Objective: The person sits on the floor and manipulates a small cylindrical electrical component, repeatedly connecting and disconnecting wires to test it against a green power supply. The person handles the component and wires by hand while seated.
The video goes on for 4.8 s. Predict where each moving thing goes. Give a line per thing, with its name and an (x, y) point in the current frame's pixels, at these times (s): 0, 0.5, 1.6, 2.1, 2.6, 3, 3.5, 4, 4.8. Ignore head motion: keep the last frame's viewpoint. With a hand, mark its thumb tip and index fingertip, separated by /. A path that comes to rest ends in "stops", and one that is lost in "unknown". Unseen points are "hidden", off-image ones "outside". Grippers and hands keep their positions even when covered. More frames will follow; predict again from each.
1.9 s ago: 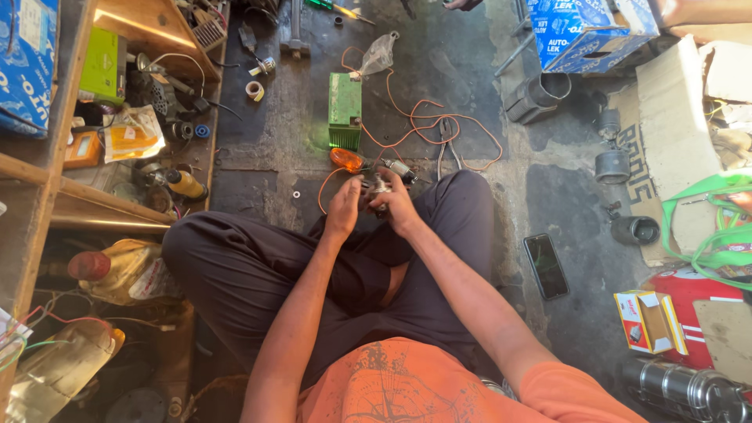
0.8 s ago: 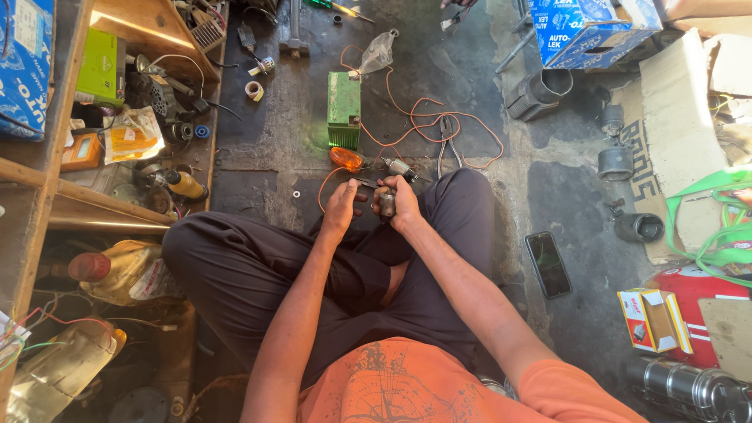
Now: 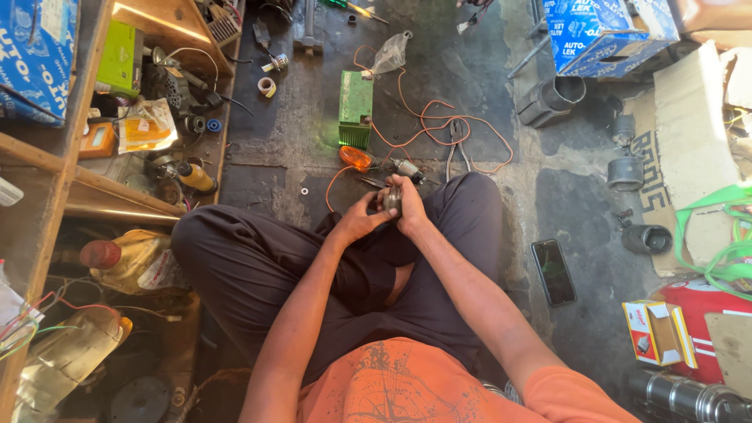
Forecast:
small cylindrical metal motor: (390, 200) (389, 186) (396, 188) (385, 193) (348, 193) (344, 203) stops
left hand: (393, 213)/(380, 195) (390, 203)/(389, 212) (381, 190)/(386, 209) (393, 208)/(375, 178) (339, 176)/(352, 171) (332, 177)/(343, 185) (331, 180)/(336, 181) stops
right hand: (396, 175)/(386, 180) (398, 162)/(390, 169) (406, 165)/(396, 172) (391, 174)/(389, 176) (355, 199)/(366, 163) (383, 170)/(384, 165) (380, 177)/(375, 180) (375, 180)/(370, 183) (368, 188)/(368, 185)

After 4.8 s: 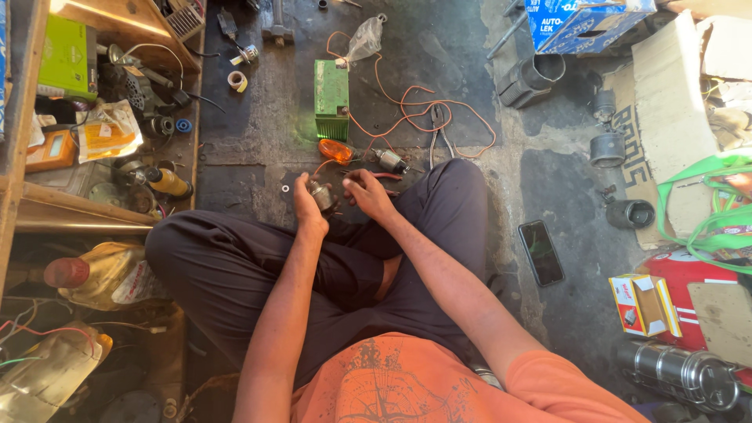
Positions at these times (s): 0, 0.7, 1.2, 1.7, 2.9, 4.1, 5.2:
small cylindrical metal motor: (322, 195) (336, 181) (350, 179) (344, 182) (328, 187) stops
left hand: (304, 178)/(317, 180) (311, 169)/(327, 169) (336, 172)/(345, 166) (335, 173)/(343, 168) (316, 167)/(333, 176) (345, 183)/(341, 177) (330, 175)/(340, 172)
right hand: (346, 181)/(347, 178) (325, 200)/(336, 170) (334, 186)/(343, 159) (335, 196)/(337, 165) (324, 214)/(327, 169) (332, 209)/(338, 167) (327, 215)/(333, 165)

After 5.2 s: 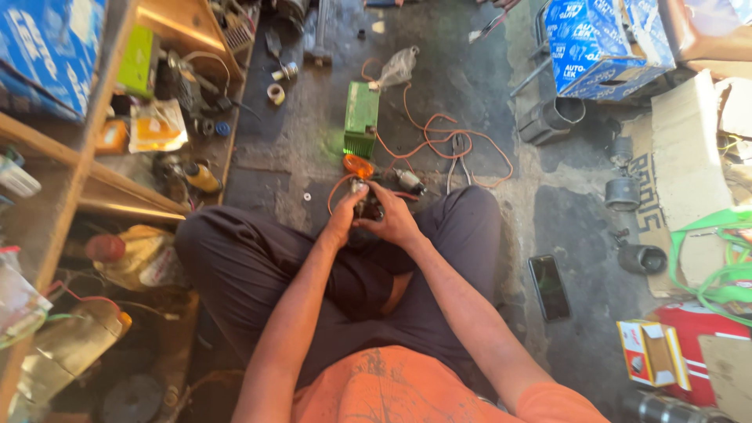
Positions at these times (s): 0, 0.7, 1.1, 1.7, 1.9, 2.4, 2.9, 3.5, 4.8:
small cylindrical metal motor: (362, 196) (356, 198) (356, 198) (360, 198) (361, 199) (360, 200) (370, 208) (357, 219) (355, 220)
left hand: (362, 187)/(371, 186) (350, 180)/(365, 189) (350, 181)/(367, 191) (353, 181)/(370, 193) (354, 181)/(372, 195) (356, 184)/(371, 193) (373, 196)/(379, 200) (347, 184)/(361, 196) (351, 186)/(344, 195)
right hand: (355, 224)/(366, 178) (354, 228)/(358, 180) (353, 228)/(360, 182) (353, 229)/(362, 181) (354, 224)/(363, 181) (352, 229)/(364, 179) (358, 230)/(363, 184) (350, 244)/(352, 193) (345, 248)/(350, 194)

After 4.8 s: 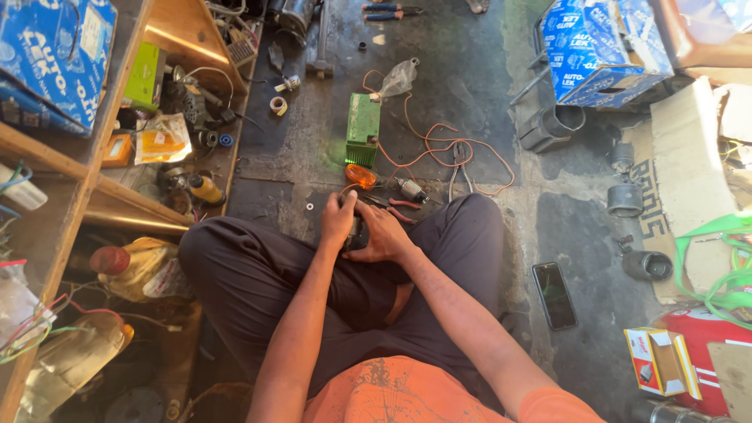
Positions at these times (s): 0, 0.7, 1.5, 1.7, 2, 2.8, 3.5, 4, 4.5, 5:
left hand: (351, 195)/(345, 204) (348, 181)/(353, 192) (334, 179)/(350, 190) (338, 181)/(352, 188) (342, 184)/(349, 191) (337, 184)/(347, 192) (341, 188)/(352, 189) (349, 191)/(357, 200) (359, 193)/(363, 204) (358, 193)/(356, 201)

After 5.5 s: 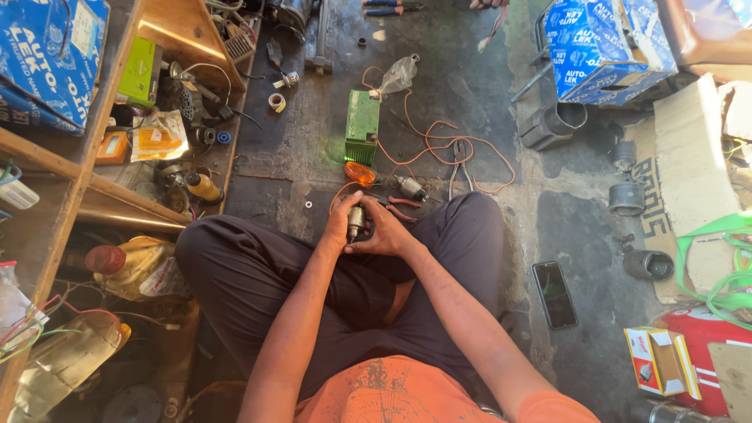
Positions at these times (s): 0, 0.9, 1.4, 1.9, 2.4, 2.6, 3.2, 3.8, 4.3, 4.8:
small cylindrical metal motor: (356, 220) (394, 188) (429, 186) (358, 174) (379, 177) (386, 178) (422, 154) (359, 131) (400, 179) (383, 198)
left hand: (356, 193)/(359, 199) (329, 182)/(363, 179) (369, 181)/(381, 172) (312, 194)/(340, 173) (434, 161)/(410, 142) (445, 171)/(418, 147) (360, 126)/(387, 128) (309, 142)/(348, 121) (377, 210)/(368, 182) (363, 211)/(371, 204)
right hand: (346, 253)/(352, 196) (388, 190)/(395, 172) (449, 176)/(433, 172) (342, 178)/(352, 162) (406, 163)/(391, 154) (405, 169)/(394, 159) (449, 143)/(420, 138) (335, 141)/(353, 110) (383, 182)/(397, 173) (359, 201)/(382, 187)

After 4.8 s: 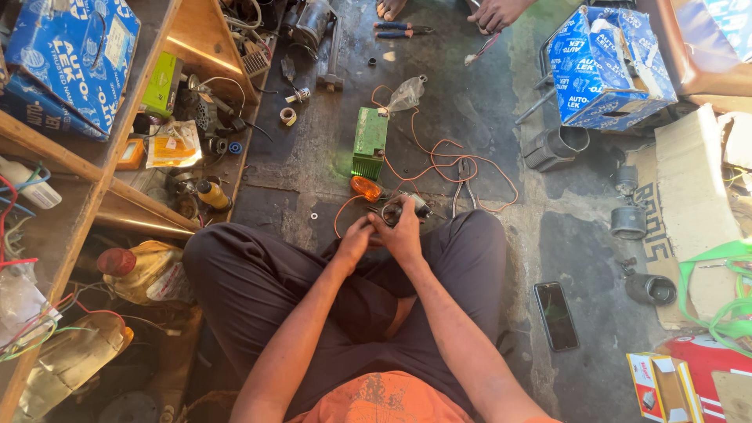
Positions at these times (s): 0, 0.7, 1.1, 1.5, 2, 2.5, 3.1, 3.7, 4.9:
small cylindrical metal motor: (394, 213) (347, 224) (347, 230) (349, 231) (353, 231) (349, 230) (355, 223) (347, 229) (350, 222)
left hand: (373, 224)/(380, 218) (330, 202)/(344, 208) (337, 204)/(349, 211) (342, 206)/(348, 208) (346, 208)/(347, 208) (340, 206)/(344, 207) (361, 211)/(355, 210) (332, 205)/(347, 212) (331, 203)/(344, 204)
right hand: (369, 214)/(393, 202) (392, 210)/(388, 213) (387, 213)/(384, 216) (384, 215)/(382, 218) (385, 215)/(383, 217) (383, 216)/(381, 218) (379, 218)/(377, 220) (378, 218)/(379, 221) (370, 219)/(372, 217)

